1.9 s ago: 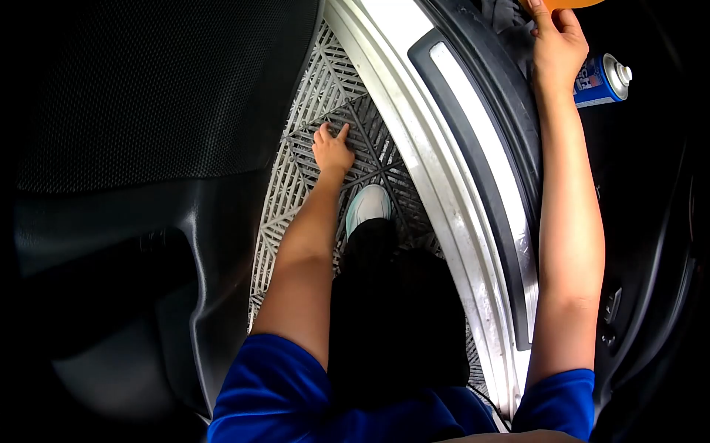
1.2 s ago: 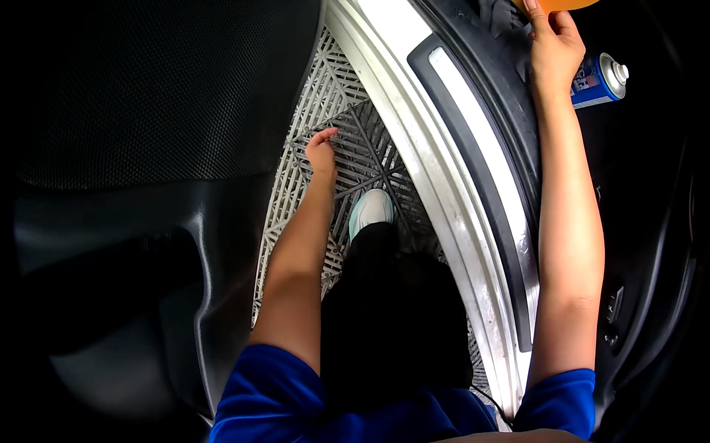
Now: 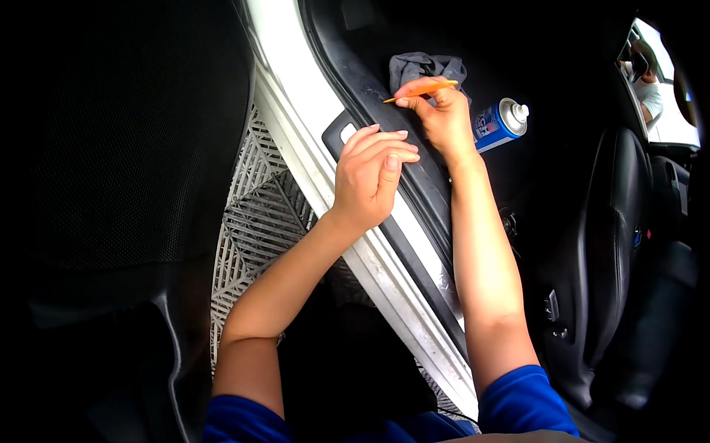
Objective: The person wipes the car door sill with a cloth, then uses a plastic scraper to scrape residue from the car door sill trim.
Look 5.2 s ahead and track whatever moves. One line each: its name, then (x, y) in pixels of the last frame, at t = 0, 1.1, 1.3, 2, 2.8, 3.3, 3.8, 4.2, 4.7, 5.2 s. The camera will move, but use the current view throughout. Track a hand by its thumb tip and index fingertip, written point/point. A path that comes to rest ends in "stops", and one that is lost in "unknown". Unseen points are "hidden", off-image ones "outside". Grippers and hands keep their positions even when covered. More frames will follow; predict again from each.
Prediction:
yellow plastic scraper: (423, 90) (417, 95) (417, 100) (414, 95) (434, 72) (417, 59) (401, 48) (393, 50) stops
right hand: (402, 100)/(400, 91) (403, 96)/(395, 93) (405, 99)/(397, 95) (402, 96)/(395, 93) (406, 74)/(410, 69) (395, 74)/(394, 75) (383, 62)/(389, 66) (378, 68)/(381, 69) stops

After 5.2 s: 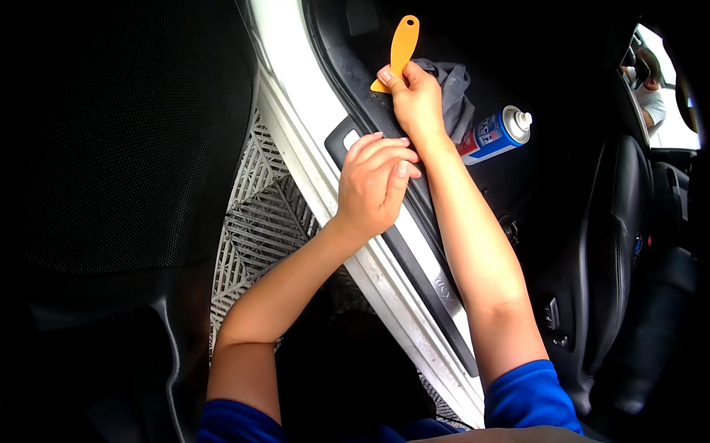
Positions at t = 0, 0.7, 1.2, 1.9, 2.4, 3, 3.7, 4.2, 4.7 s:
yellow plastic scraper: (399, 55) (395, 58) (395, 59) (409, 57) (398, 62) (405, 59) (404, 58) (434, 48) hidden
left hand: (406, 161)/(410, 173) (398, 159)/(411, 173) (398, 159)/(412, 173) (398, 159)/(411, 174) (404, 160)/(411, 174) (404, 161)/(411, 175) (399, 158)/(411, 173) (401, 154)/(415, 168) (471, 168)/(463, 179)
right hand: (381, 72)/(384, 72) (379, 78)/(382, 78) (379, 75)/(381, 76) (389, 71)/(387, 73) (382, 78)/(384, 80) (386, 75)/(388, 76) (384, 74)/(385, 75) (412, 51)/(414, 44) unknown

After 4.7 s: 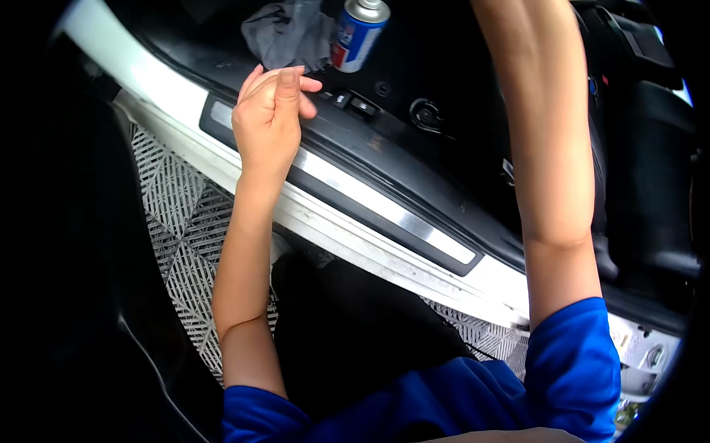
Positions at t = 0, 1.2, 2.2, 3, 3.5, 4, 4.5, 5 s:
left hand: (292, 68)/(312, 84) (288, 86)/(305, 81) (283, 84)/(301, 78) (284, 85)/(301, 77) (283, 84)/(301, 79) (283, 85)/(301, 79) (284, 85)/(300, 79) (298, 89)/(306, 75)

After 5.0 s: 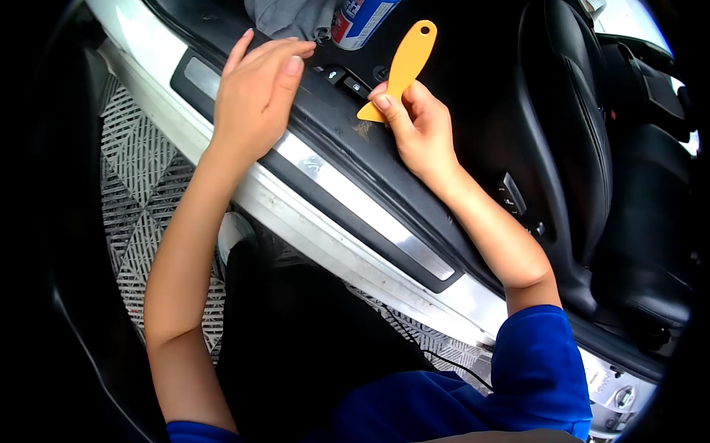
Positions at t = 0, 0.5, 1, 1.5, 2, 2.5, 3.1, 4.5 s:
left hand: (293, 57)/(307, 45) (320, 66)/(316, 70) (318, 63)/(314, 72) (319, 63)/(313, 71) (321, 67)/(314, 71) stops

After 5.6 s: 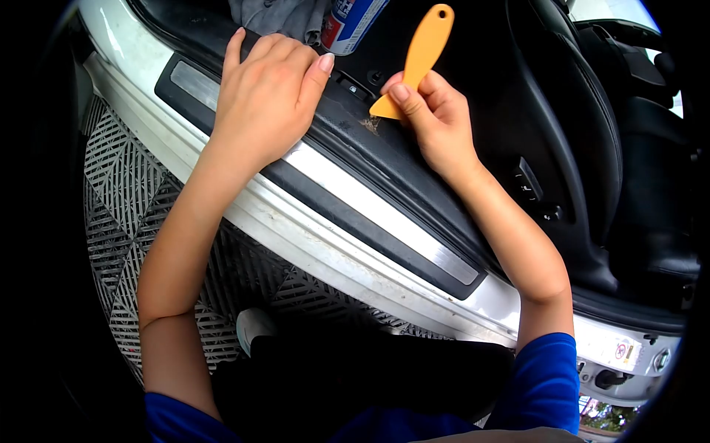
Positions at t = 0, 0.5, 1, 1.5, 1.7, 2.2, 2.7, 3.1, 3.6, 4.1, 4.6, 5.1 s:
yellow plastic scraper: (416, 65) (410, 70) (417, 70) (511, 50) (577, 115) (562, 181) (566, 185) (570, 189) (549, 179) (550, 195) (564, 201) (564, 198)
left hand: (321, 61)/(306, 60) (321, 61)/(305, 60) (325, 59)/(309, 61) (368, 122)/(365, 109) (376, 119)/(375, 108) (369, 92)/(366, 101) (376, 116)/(367, 108) (338, 73)/(372, 84) (388, 74)/(375, 127) (333, 70)/(337, 127) (204, 67)/(219, 79) (75, 124)/(149, 114)
right hand: (393, 88)/(385, 92) (384, 97)/(380, 96) (402, 89)/(392, 94) (495, 45)/(465, 42) (571, 113)/(530, 101) (561, 180)/(532, 178) unknown

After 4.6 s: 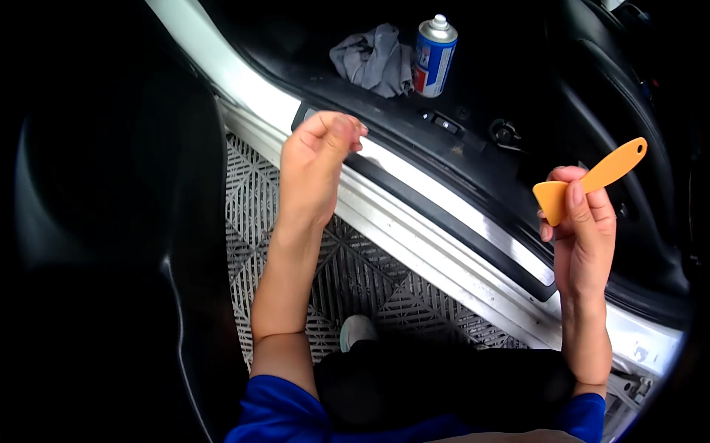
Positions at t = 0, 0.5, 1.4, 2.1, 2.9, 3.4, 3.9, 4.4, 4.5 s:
yellow plastic scraper: (589, 182) (597, 183) (595, 189) (594, 191) (583, 175) (607, 186) (589, 217) (575, 211) (574, 212)
left hand: (345, 118)/(354, 125) (230, 146)/(295, 145) (288, 211)/(290, 217) (296, 227)/(296, 220) (262, 188)/(266, 188) (324, 192)/(415, 190) (515, 292)/(528, 251) (526, 283)/(519, 219) (527, 282)/(519, 220)
right hand: (577, 183)/(556, 170) (587, 185)/(564, 170) (599, 192)/(580, 169) (599, 190)/(580, 165) (575, 172)/(554, 157) (579, 182)/(583, 172) (571, 215)/(572, 211) (554, 210)/(556, 209) (553, 212)/(556, 211)

